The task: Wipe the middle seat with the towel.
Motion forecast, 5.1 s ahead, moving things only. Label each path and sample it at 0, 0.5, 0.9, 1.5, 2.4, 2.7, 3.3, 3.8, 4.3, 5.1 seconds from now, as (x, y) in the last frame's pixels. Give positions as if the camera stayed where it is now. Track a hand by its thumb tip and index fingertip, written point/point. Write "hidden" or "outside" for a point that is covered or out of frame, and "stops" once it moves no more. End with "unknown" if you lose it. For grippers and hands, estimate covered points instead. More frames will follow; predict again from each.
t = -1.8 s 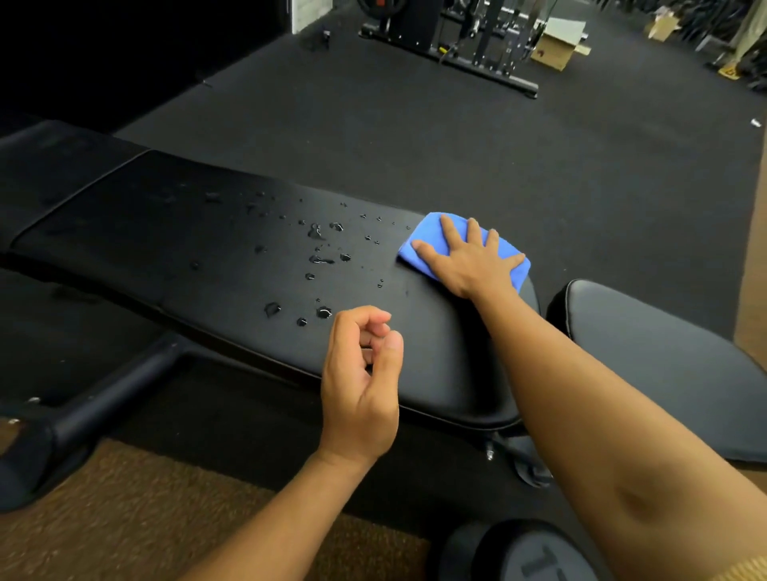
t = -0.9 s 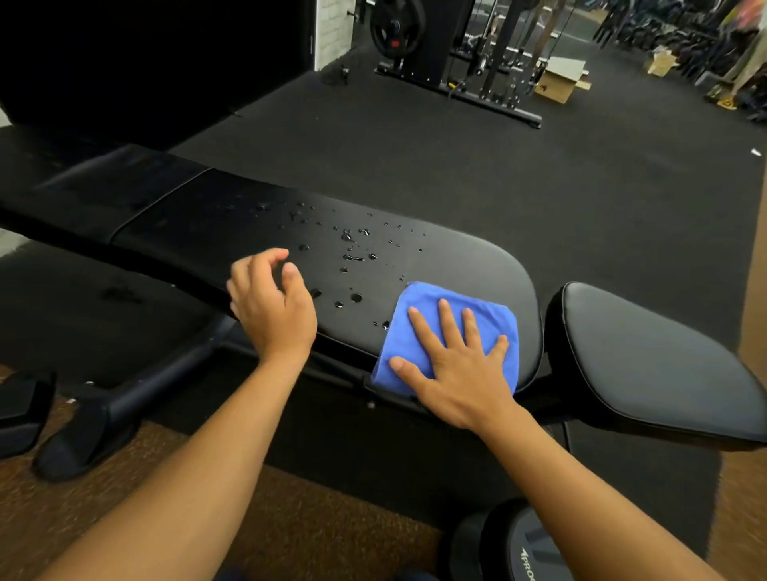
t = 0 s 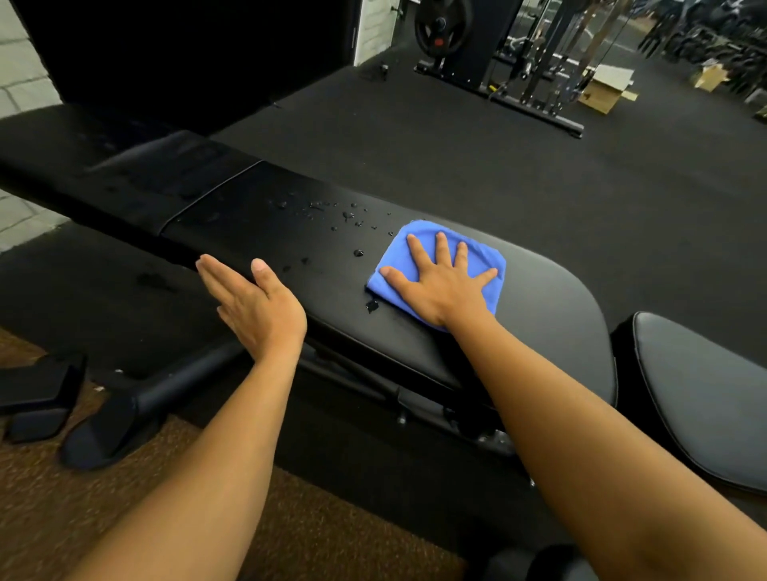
blue towel: (437, 273) (427, 305) (423, 335) (407, 247) (392, 287) (397, 327) (353, 225) (336, 223) (318, 277) (276, 189)
left hand: (254, 264)/(204, 261) (256, 266)/(205, 260) (255, 265)/(205, 262) (255, 267)/(206, 260) (254, 267)/(205, 261) (254, 267)/(205, 261) (255, 269)/(206, 262) (257, 268)/(205, 261) (216, 272)/(201, 260) (181, 255)/(154, 247)
right hand: (386, 267)/(411, 237) (375, 306)/(397, 263) (373, 338)/(392, 289) (359, 238)/(386, 215) (339, 284)/(366, 246) (352, 335)/(362, 286) (308, 214)/(331, 191) (291, 218)/(311, 193) (264, 286)/(278, 242) (228, 174)/(257, 158)

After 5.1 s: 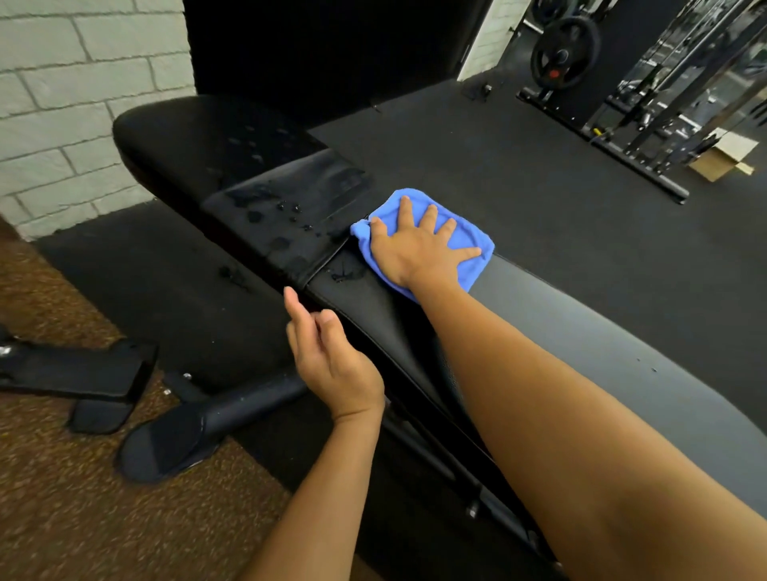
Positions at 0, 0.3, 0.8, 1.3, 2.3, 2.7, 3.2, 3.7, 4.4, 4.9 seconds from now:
blue towel: (423, 242) (418, 247) (388, 304) (387, 246) (421, 339) (424, 327) (426, 249) (436, 294) (460, 343) (472, 275)
left hand: (325, 317)/(290, 293) (309, 303)/(278, 281) (275, 292)/(253, 271) (283, 285)/(260, 264) (300, 316)/(274, 291) (329, 326)/(304, 295) (329, 313)/(304, 283) (335, 334)/(310, 303) (371, 357)/(342, 319) (370, 339)/(339, 306)
right hand: (380, 218)/(407, 200) (369, 229)/(402, 206) (325, 307)/(362, 254) (347, 222)/(389, 202) (372, 329)/(407, 279) (377, 305)/(407, 265) (383, 223)/(418, 205) (388, 279)/(424, 245) (418, 318)/(452, 280) (430, 256)/(459, 234)

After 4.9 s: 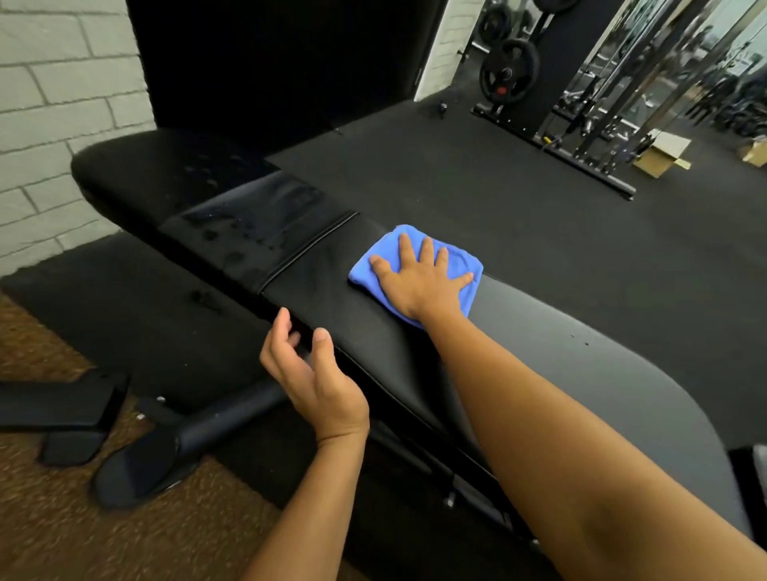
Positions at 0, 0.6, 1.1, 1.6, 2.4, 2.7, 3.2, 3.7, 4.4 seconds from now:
blue towel: (417, 273) (485, 428) (489, 320) (489, 331) (493, 421) (517, 416) (592, 461) (533, 472) (556, 373)
left hand: (318, 333)/(290, 308) (380, 384)/(344, 344) (412, 354)/(371, 315) (407, 355)/(374, 314) (421, 433)/(387, 385) (452, 431)/(479, 394) (522, 366)/(539, 362) (494, 344)/(494, 324) (476, 323)/(478, 306)
right hand: (377, 258)/(403, 237) (430, 430)/(459, 369) (455, 298)/(476, 275) (444, 315)/(473, 284) (490, 548)/(502, 465) (523, 487)/(516, 471) (679, 430)/(672, 426) (550, 441)/(565, 405) (504, 356)/(537, 327)

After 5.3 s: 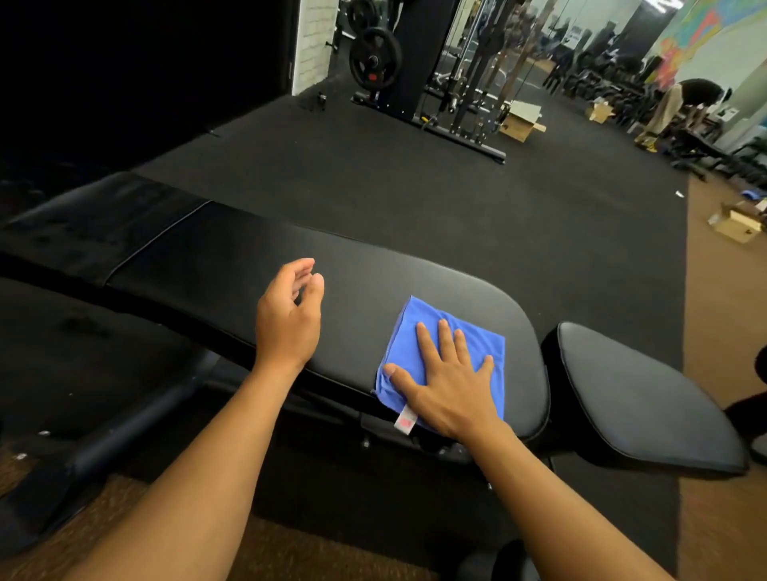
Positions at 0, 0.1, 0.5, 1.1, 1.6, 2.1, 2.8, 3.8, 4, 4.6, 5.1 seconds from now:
blue towel: (442, 362) (445, 380) (453, 343) (448, 295) (449, 373) (464, 389) (517, 358) (513, 328) (516, 332) (487, 300) (389, 264)
left hand: (316, 278)/(316, 260) (313, 277)/(314, 261) (314, 279)/(314, 261) (329, 281)/(321, 260) (334, 288)/(328, 265) (417, 357)/(428, 339) (507, 319)/(500, 330) (479, 285)/(469, 307) (465, 281)/(461, 302) (394, 263)/(399, 274) (332, 247)/(331, 244)
right hand: (391, 366)/(422, 324) (395, 388)/(426, 339) (404, 336)/(432, 305) (403, 288)/(429, 268) (401, 373)/(425, 328) (424, 380)/(438, 341) (504, 330)/(528, 321) (501, 290)/(505, 312) (504, 292)/(504, 319) (466, 264)/(474, 286) (358, 229)/(376, 249)

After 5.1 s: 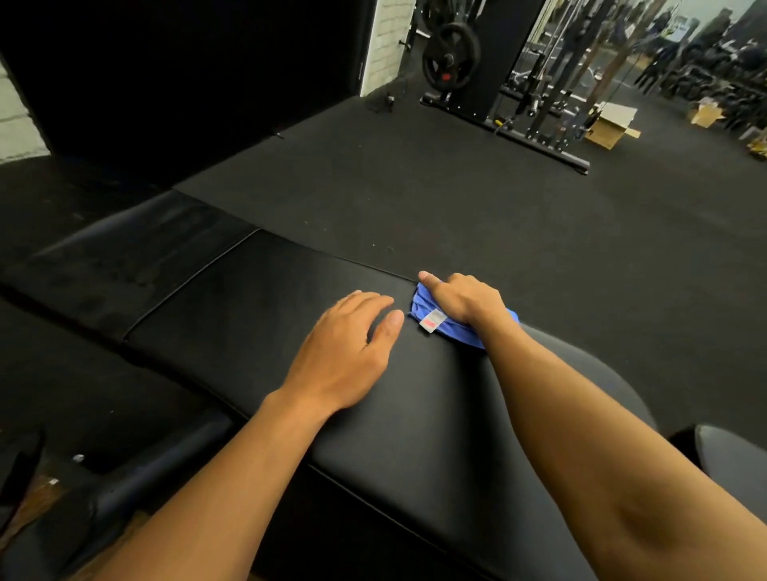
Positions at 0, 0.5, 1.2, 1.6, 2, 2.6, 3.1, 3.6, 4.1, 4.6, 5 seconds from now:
blue towel: (459, 315) (382, 287) (305, 265) (375, 289) (316, 268) (387, 293) (539, 353) (606, 406) (632, 462) (637, 538) outside
left hand: (396, 314)/(392, 299) (324, 278)/(332, 276) (236, 264)/(265, 262) (295, 276)/(311, 267) (244, 257)/(268, 249) (353, 272)/(366, 263) (550, 370)/(547, 362) (627, 434)/(611, 405) (668, 510)/(651, 480) outside outside
right hand: (426, 271)/(444, 292) (341, 247)/(363, 274) (260, 233)/(288, 263) (339, 252)/(359, 279) (269, 234)/(295, 262) (343, 257)/(365, 287) (511, 310)/(520, 339) (600, 353)/(608, 375) (630, 415)/(651, 436) (652, 488)/(676, 509) (637, 546)/(693, 566)

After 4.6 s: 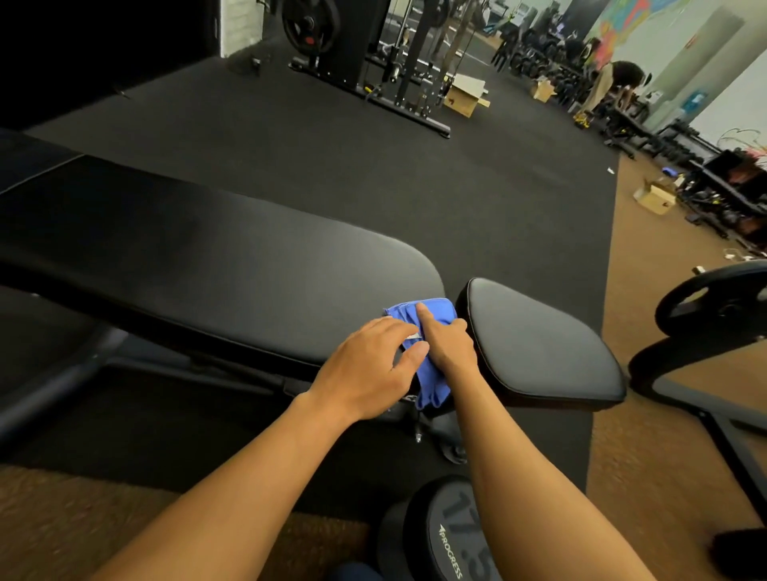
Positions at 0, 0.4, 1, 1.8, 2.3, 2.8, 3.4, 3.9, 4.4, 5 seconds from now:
blue towel: (424, 345) (412, 371) (390, 382) (377, 378) (370, 377) (371, 365) (335, 361) (315, 371) (314, 374) (256, 342)
left hand: (419, 341)/(418, 336) (387, 380)/(385, 365) (355, 399)/(356, 407) (331, 381)/(348, 368) unknown
right hand: (423, 305)/(451, 326) (407, 334)/(451, 348) (409, 362)/(417, 367) (384, 349)/(383, 356) (344, 359)/(328, 341) (353, 376)/(328, 347) (293, 352)/(267, 325) (265, 340)/(246, 314) (263, 335)/(246, 309) (250, 307)/(232, 283)

